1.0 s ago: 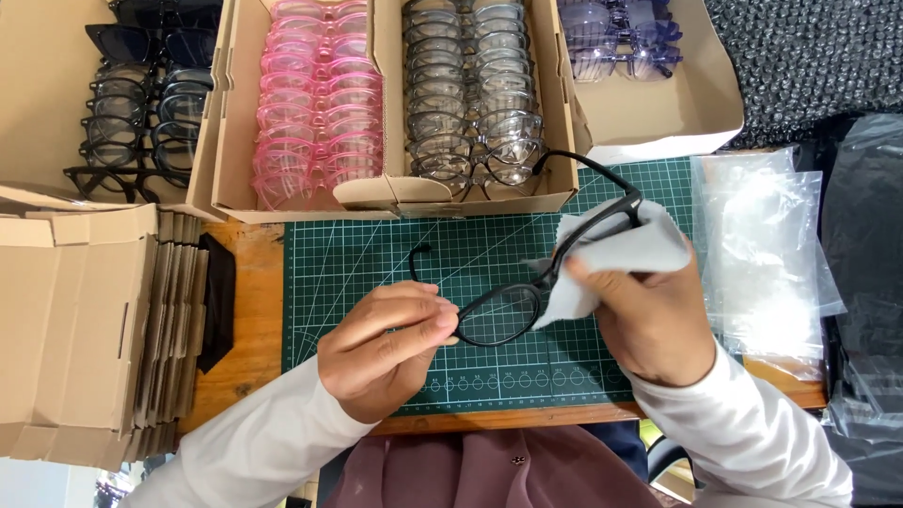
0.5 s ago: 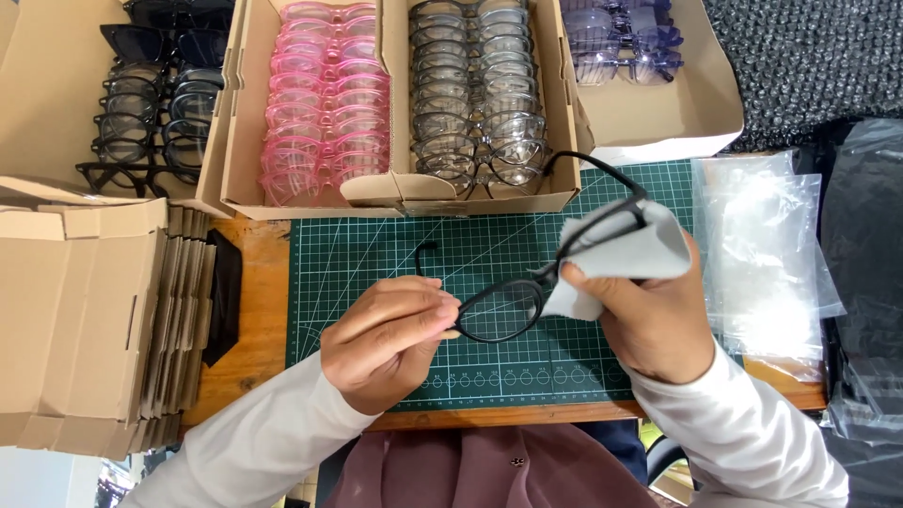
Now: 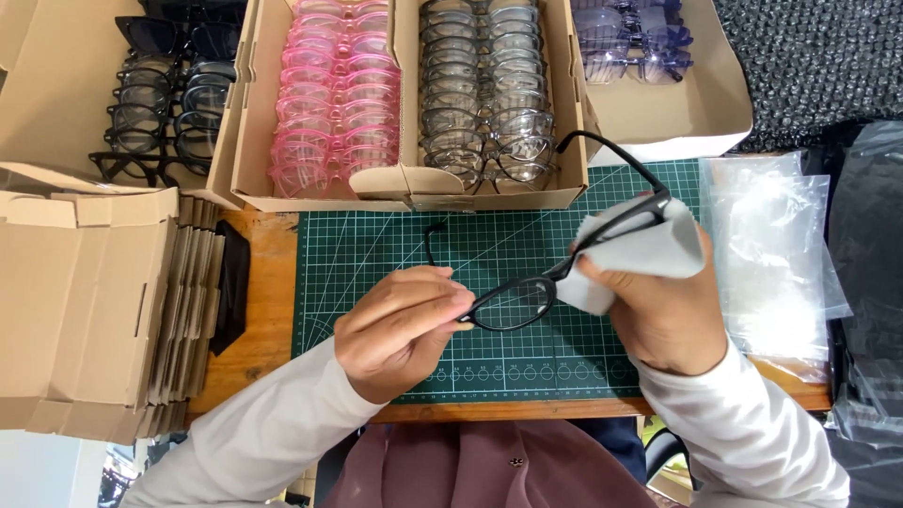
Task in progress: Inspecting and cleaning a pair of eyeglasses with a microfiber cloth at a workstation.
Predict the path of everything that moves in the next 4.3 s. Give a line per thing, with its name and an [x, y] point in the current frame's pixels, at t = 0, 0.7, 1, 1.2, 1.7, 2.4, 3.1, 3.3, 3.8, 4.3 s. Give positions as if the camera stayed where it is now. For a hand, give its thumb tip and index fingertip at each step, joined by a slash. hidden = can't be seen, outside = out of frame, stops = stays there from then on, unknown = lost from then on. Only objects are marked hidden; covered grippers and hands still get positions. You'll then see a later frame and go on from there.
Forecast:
black-framed eyeglasses: [566, 264] [553, 251] [556, 251] [562, 250] [547, 242] [566, 248] [560, 244] [549, 251] [556, 260] [567, 273]
light grey microfiber cloth: [632, 251] [554, 291] [556, 292] [558, 286] [559, 274] [557, 280] [566, 280] [563, 288] [558, 272] [557, 296]
left hand: [461, 310]/[462, 303] [471, 318]/[463, 311] [480, 325]/[476, 312] [494, 329]/[484, 319] [489, 323]/[482, 308] [493, 329]/[490, 316] [484, 328]/[482, 313] [473, 327]/[467, 317] [486, 335]/[486, 329] [484, 344]/[485, 341]
right hand: [588, 257]/[600, 234] [564, 274]/[536, 281] [509, 313]/[498, 298] [520, 290]/[525, 280] [523, 287]/[530, 224] [519, 305]/[558, 188] [549, 273]/[564, 186] [523, 312]/[555, 183] [534, 296]/[544, 185] [512, 354]/[514, 205]

